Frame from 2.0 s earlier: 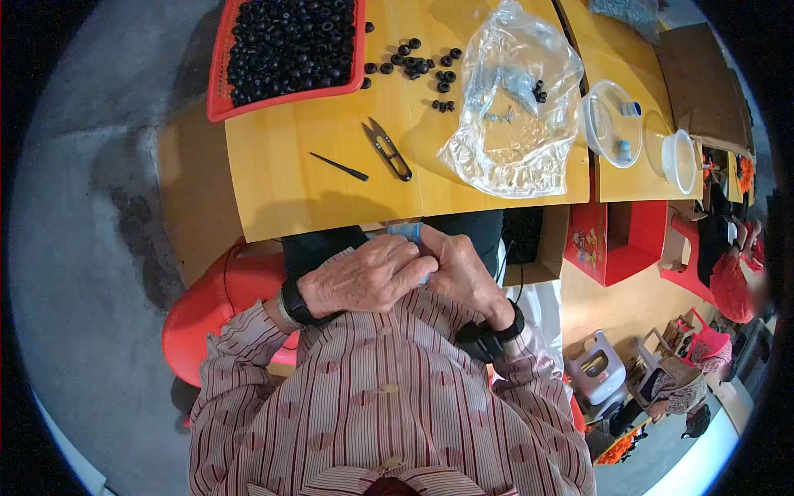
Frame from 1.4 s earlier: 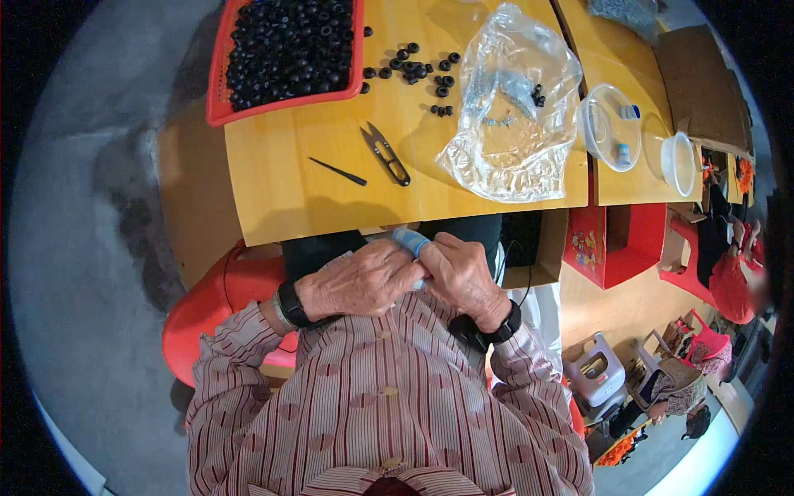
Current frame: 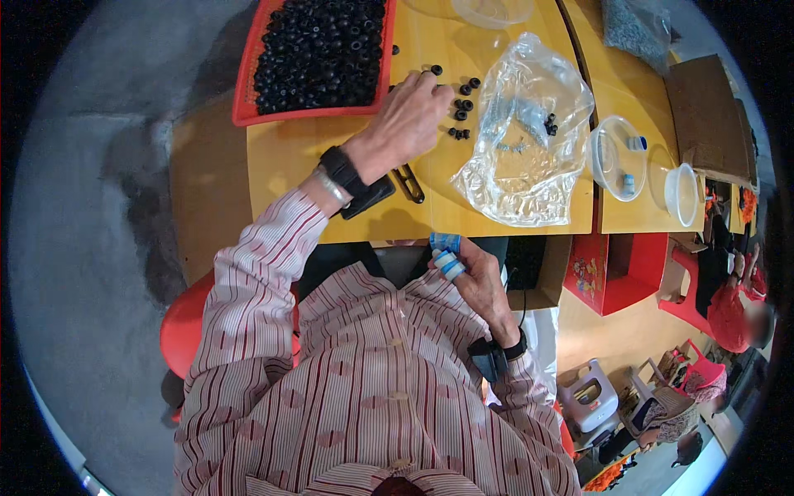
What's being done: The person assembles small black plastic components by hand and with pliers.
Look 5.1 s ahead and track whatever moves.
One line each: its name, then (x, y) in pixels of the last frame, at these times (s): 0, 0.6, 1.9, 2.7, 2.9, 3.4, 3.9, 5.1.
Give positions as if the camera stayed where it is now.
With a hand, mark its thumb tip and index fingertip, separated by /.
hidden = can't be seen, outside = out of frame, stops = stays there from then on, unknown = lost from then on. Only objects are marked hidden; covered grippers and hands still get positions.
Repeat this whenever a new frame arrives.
black plastic ring: hidden hidden (398, 207) (390, 224) (392, 231) (405, 233) (401, 230) (386, 227)
left hand: (435, 110)/(443, 97) (439, 108)/(440, 95) (392, 204)/(401, 200) (369, 222)/(398, 217) (376, 232)/(402, 223) (395, 236)/(414, 224) (389, 225)/(412, 223) (381, 231)/(392, 223)
right hand: (440, 261)/(435, 242) (538, 197)/(543, 172) (540, 166)/(536, 152) (465, 218)/(460, 177) (443, 233)/(431, 193) (437, 243)/(414, 209) (440, 244)/(430, 213) (485, 135)/(476, 117)

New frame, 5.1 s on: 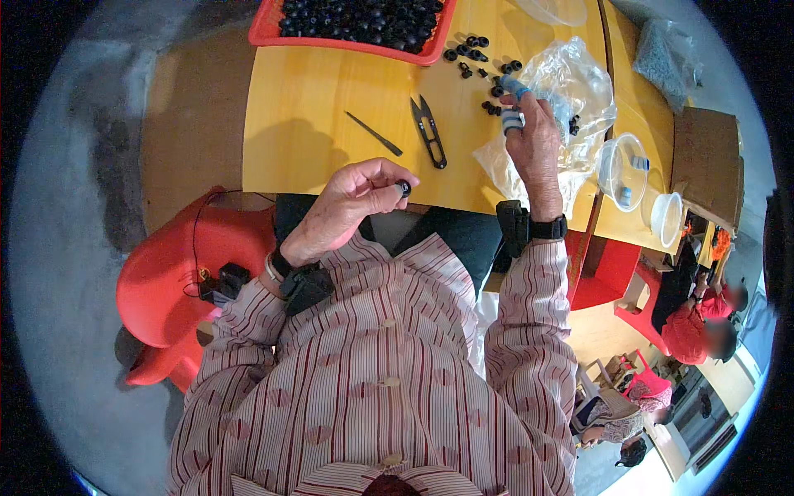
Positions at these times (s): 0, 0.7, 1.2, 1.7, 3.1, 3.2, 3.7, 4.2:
black plastic ring: (404, 188) (398, 151) (405, 151) (408, 153) (430, 200) (429, 202) (430, 210) (427, 209)
small black plastic insert: hidden (452, 133) hidden hidden (445, 205) (444, 206) (441, 210) (439, 213)
left hand: (401, 192)/(410, 186) (395, 160)/(406, 145) (403, 157)/(411, 139) (404, 161)/(411, 138) (424, 214)/(433, 194) (422, 213)/(431, 195) (411, 210)/(431, 198) (409, 209)/(423, 202)
right hand: (512, 117)/(509, 98) (467, 153)/(472, 104) (439, 196)/(428, 147) (436, 192)/(441, 145) (455, 213)/(469, 175) (454, 215)/(468, 177) (450, 228)/(462, 179) (454, 238)/(464, 178)

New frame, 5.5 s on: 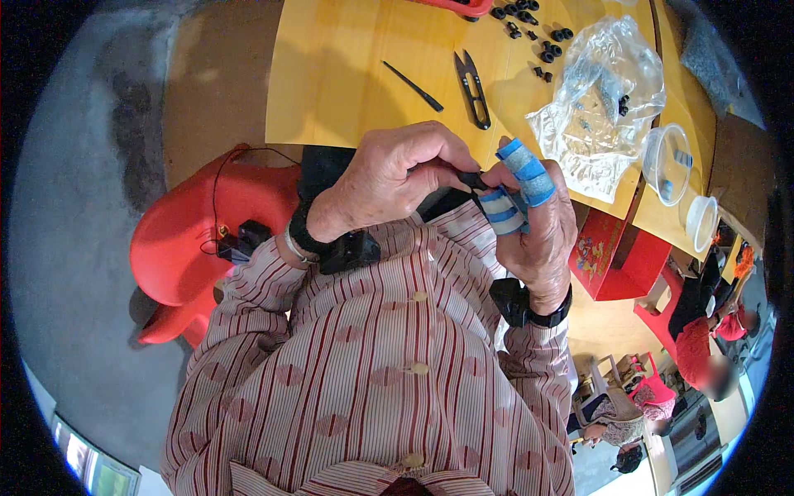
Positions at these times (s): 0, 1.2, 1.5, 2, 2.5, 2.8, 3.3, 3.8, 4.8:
left hand: (452, 176)/(460, 167) (461, 180)/(465, 172) (456, 179)/(467, 172) (451, 178)/(467, 178) (457, 182)/(460, 175) (460, 191)/(465, 185) (452, 173)/(457, 175) (466, 177)/(476, 167) (459, 174)/(471, 153)
right hand: (496, 212)/(502, 142) (495, 208)/(514, 142) (488, 198)/(506, 145) (488, 199)/(491, 143) (487, 201)/(503, 148) (493, 202)/(495, 153) (495, 198)/(490, 146) (491, 204)/(503, 160) (482, 188)/(509, 139)

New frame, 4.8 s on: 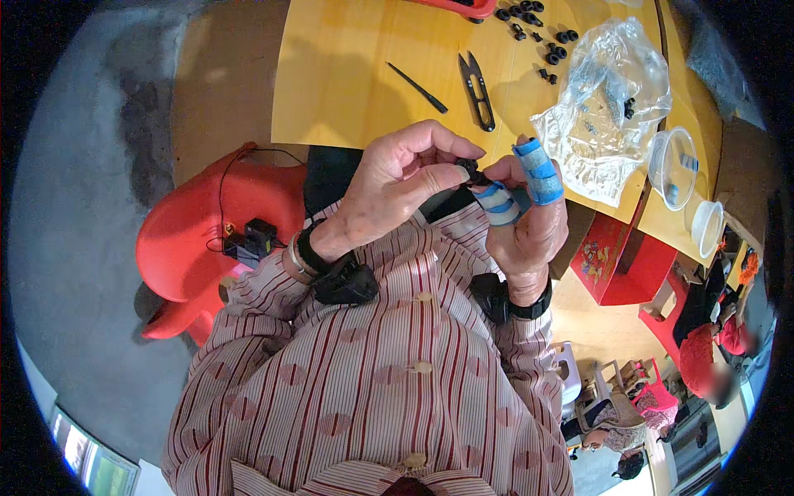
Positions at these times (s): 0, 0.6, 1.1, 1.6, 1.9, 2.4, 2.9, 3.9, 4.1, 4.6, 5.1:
black plastic ring: (466, 167) (467, 177) (469, 186) (473, 186) (470, 195) (468, 198) (467, 180) (460, 163) (461, 165) (459, 175) (451, 173)
left hand: (460, 177)/(472, 156) (456, 176)/(470, 163) (459, 181)/(475, 172) (463, 190)/(464, 174) (466, 196)/(456, 184) (466, 198)/(456, 187) (456, 181)/(447, 170) (449, 157)/(452, 156) (450, 158)/(459, 156) (450, 168)/(464, 162) (450, 174)/(461, 161)
right hand: (483, 191)/(510, 142) (486, 199)/(504, 144) (478, 207)/(495, 158) (483, 192)/(507, 147) (477, 199)/(494, 157) (481, 200)/(482, 157) (472, 200)/(481, 149) (481, 185)/(483, 127) (480, 192)/(486, 128) (469, 197)/(488, 135) (455, 198)/(491, 138)

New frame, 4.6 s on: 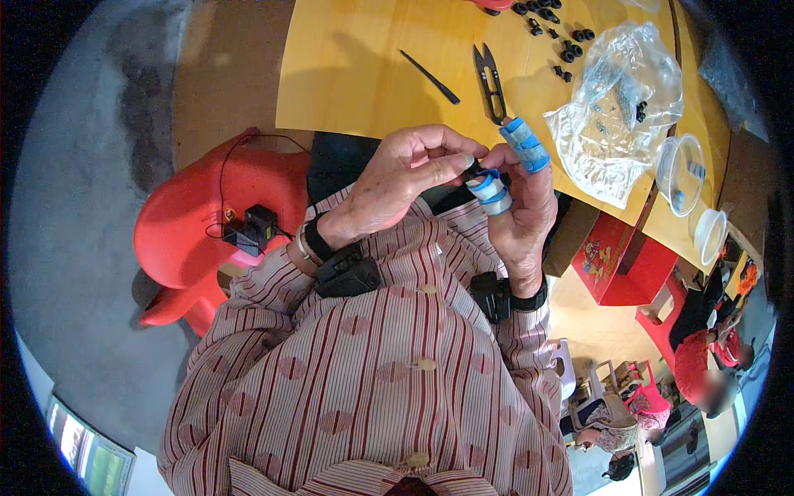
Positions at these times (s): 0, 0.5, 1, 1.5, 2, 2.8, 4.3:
black plastic ring: (471, 167) (463, 165) (465, 174) (460, 179) (460, 178) (454, 185) hidden
left hand: (463, 160)/(478, 154) (463, 166)/(474, 153) (467, 177)/(470, 134) (459, 186)/(464, 137) (443, 231)/(463, 143) (451, 222)/(464, 163) (480, 149)/(501, 126)
right hand: (480, 190)/(503, 129) (466, 190)/(507, 132) (455, 198)/(476, 142) (458, 201)/(468, 168) (451, 197)/(462, 169) (439, 205)/(459, 182) (546, 226)/(561, 212)

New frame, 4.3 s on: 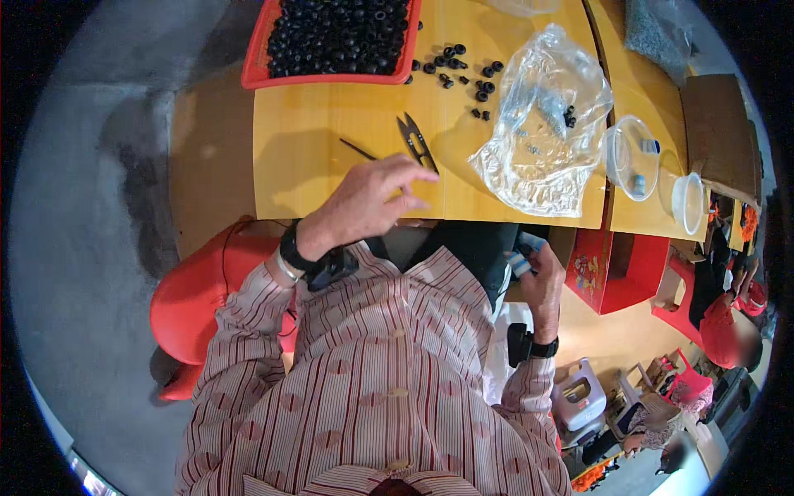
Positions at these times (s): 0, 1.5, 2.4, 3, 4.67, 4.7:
black plastic ring: (481, 95) hidden (423, 184) stops
left hand: (419, 205)/(432, 180) (460, 89)/(471, 81) (429, 193)/(422, 177) stops
right hand: (511, 255)/(523, 238) (543, 266)/(540, 244) (549, 163)/(549, 141) (552, 150)/(557, 132) (522, 163)/(518, 148) (525, 164)/(519, 147)

